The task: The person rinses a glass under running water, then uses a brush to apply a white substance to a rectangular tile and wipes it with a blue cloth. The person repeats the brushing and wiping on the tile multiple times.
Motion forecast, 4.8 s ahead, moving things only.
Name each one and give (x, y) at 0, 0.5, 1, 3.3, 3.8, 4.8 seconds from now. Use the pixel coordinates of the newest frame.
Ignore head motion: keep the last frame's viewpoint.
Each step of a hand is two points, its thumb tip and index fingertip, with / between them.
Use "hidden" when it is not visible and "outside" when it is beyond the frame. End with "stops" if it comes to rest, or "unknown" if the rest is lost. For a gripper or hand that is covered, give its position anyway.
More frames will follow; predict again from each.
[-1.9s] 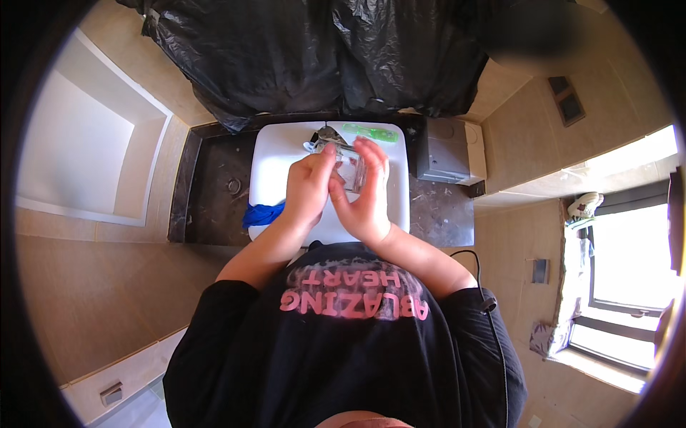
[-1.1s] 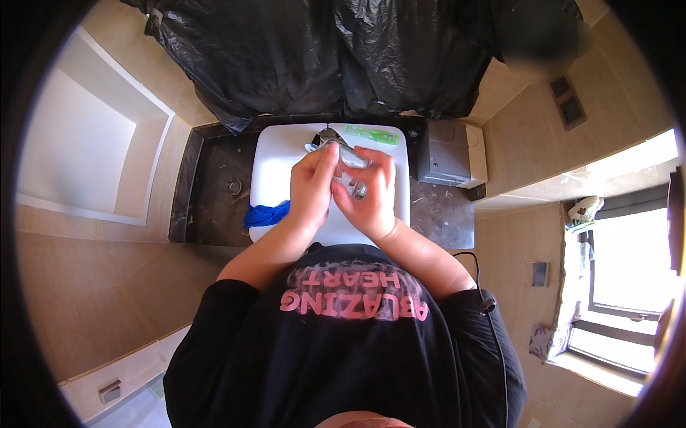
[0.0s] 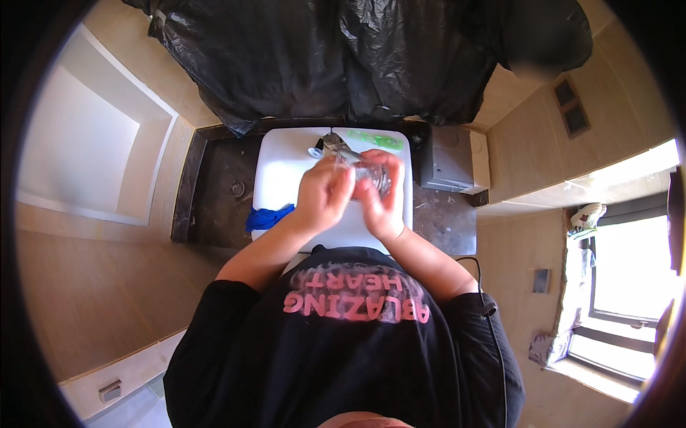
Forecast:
clear drinking glass: (362, 177) (350, 183) (355, 181) (322, 205) (329, 200) (329, 197)
chrome faucet lever handle: (337, 143) (337, 143) (337, 143) (340, 149) (341, 158) (337, 159)
left hand: (353, 173)/(351, 187) (337, 150)/(343, 174) (353, 197)/(351, 194) (333, 207)/(318, 195) (337, 194)/(325, 193) (315, 183)/(335, 192)
right hand: (350, 179)/(373, 152) (336, 204)/(346, 177) (363, 179)/(361, 156) (356, 174)/(354, 168) (350, 178)/(347, 177) (343, 188)/(337, 182)

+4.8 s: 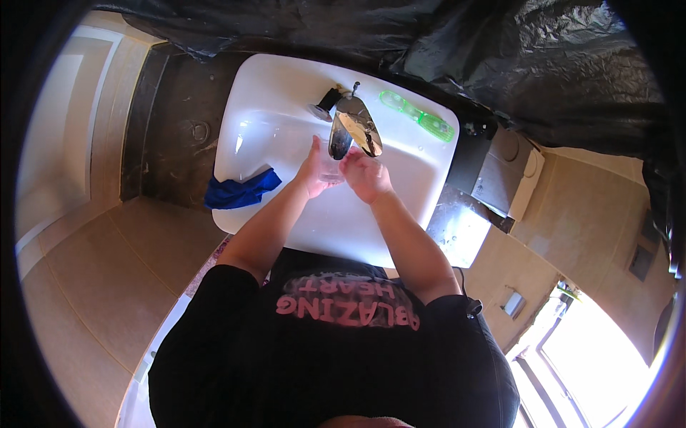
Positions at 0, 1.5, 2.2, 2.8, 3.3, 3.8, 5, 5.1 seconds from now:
left hand: (316, 138)/(340, 150) (340, 148)/(341, 152) (342, 158)/(334, 140) (325, 154)/(327, 141) (334, 157)/(337, 143) (342, 172)/(348, 155) (316, 144)/(314, 141) (306, 144)/(307, 144)
right hand: (354, 159)/(348, 146) (345, 151)/(342, 158) (360, 151)/(346, 151) (348, 149)/(330, 147) (353, 152)/(336, 144) (362, 150)/(345, 144) (328, 145)/(332, 138) (313, 155)/(324, 138)

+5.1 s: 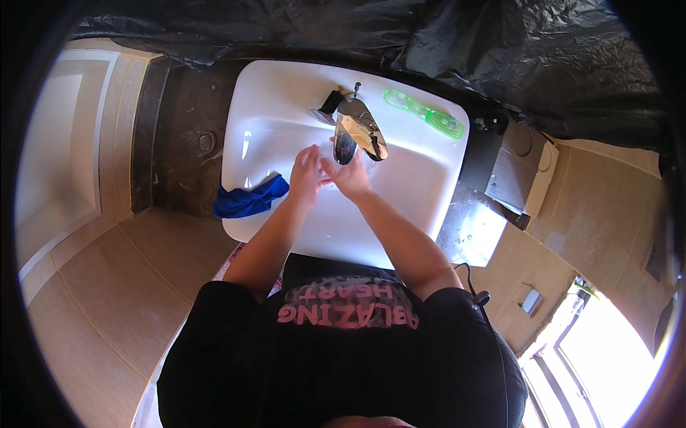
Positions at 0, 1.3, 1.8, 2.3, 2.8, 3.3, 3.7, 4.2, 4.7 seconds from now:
clear drinking glass: (332, 163) (348, 169) (341, 169) (333, 170) (328, 165) (318, 169) (335, 168) stops
left hand: (317, 149)/(318, 148) (340, 150)/(346, 147) (329, 151)/(341, 152) (316, 152)/(327, 154) (321, 154)/(319, 147) (328, 175)/(313, 151) (323, 148)/(338, 148) (309, 151)/(319, 150) (311, 152)/(329, 153)
right hand: (325, 159)/(335, 141) (339, 166)/(357, 141) (330, 169)/(349, 149) (326, 175)/(340, 150) (341, 158)/(342, 152) (332, 150)/(326, 150) (324, 177)/(340, 145) (328, 178)/(342, 146) (328, 179)/(345, 148)

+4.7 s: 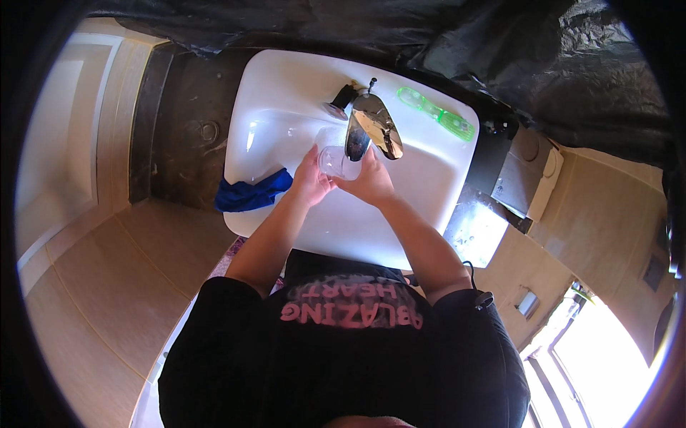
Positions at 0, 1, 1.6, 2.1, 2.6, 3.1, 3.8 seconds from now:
clear drinking glass: (338, 163) (350, 199) (349, 179) (317, 169) (314, 162) (343, 164) (332, 162)
left hand: (318, 147)/(336, 149) (362, 153)/(363, 157) (342, 155)/(354, 165) (317, 160)/(306, 155) (323, 162)/(300, 149) (336, 142)/(349, 142) (326, 139)/(336, 144)
right hand: (336, 175)/(354, 144) (342, 206)/(351, 183) (342, 187)/(354, 159) (353, 136)/(342, 135) (332, 140)/(326, 141) (336, 167)/(351, 138) (331, 165)/(343, 140)

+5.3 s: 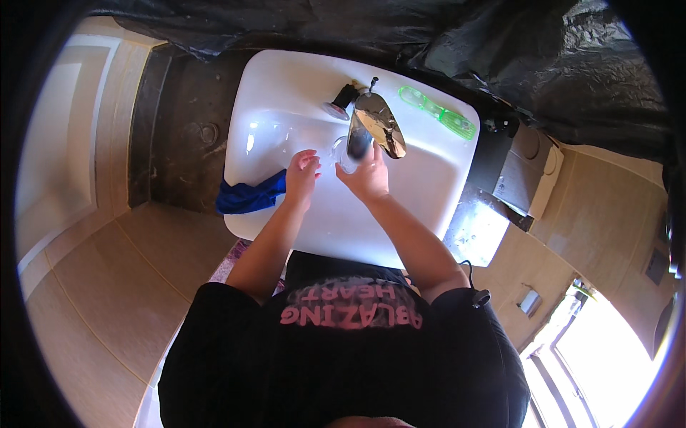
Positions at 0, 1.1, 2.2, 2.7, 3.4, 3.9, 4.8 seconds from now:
clear drinking glass: (347, 155) (348, 198) (331, 159) (359, 159) (332, 165) (340, 161) (323, 160)
left hand: (316, 159)/(315, 153) (361, 153)/(360, 157) (337, 164)/(322, 141) (369, 165)/(349, 137) (317, 150)/(323, 150) (341, 160)/(333, 141) (319, 153)/(315, 143)
right hand: (336, 171)/(354, 141) (355, 175)/(338, 181) (346, 142)/(340, 139) (378, 153)/(366, 146) (337, 150)/(338, 145) (352, 146)/(345, 148) (329, 151)/(335, 142)

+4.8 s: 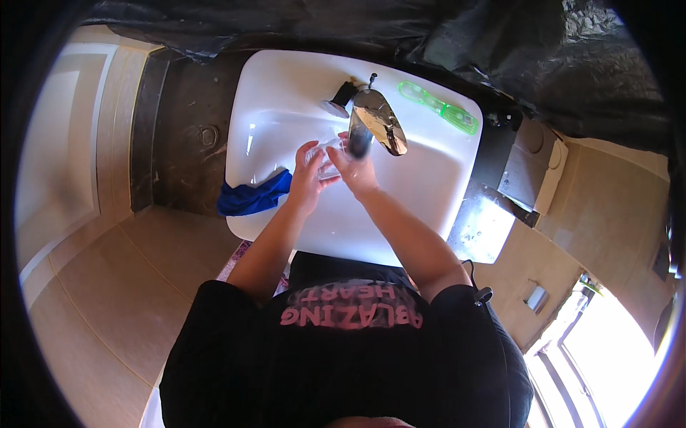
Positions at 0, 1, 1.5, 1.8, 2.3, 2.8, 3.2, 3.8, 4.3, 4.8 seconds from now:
clear drinking glass: (326, 159) (356, 161) (340, 159) (343, 164) (340, 164) (332, 162) (333, 162) (352, 161) (334, 167) (334, 194)
left hand: (321, 153)/(317, 143) (356, 150)/(341, 131) (320, 143)/(333, 143) (326, 145)/(339, 142) (323, 145)/(339, 144) (335, 154)/(319, 139) (331, 151)/(325, 142) (361, 148)/(349, 137) (342, 185)/(323, 152) (336, 171)/(336, 189)
right hand: (332, 150)/(337, 141) (373, 147)/(356, 142) (328, 168)/(345, 138) (332, 176)/(358, 145) (332, 176)/(351, 144) (358, 141)/(343, 139) (340, 148)/(342, 138) (363, 144)/(359, 147) (334, 146)/(329, 148) (365, 173)/(384, 145)

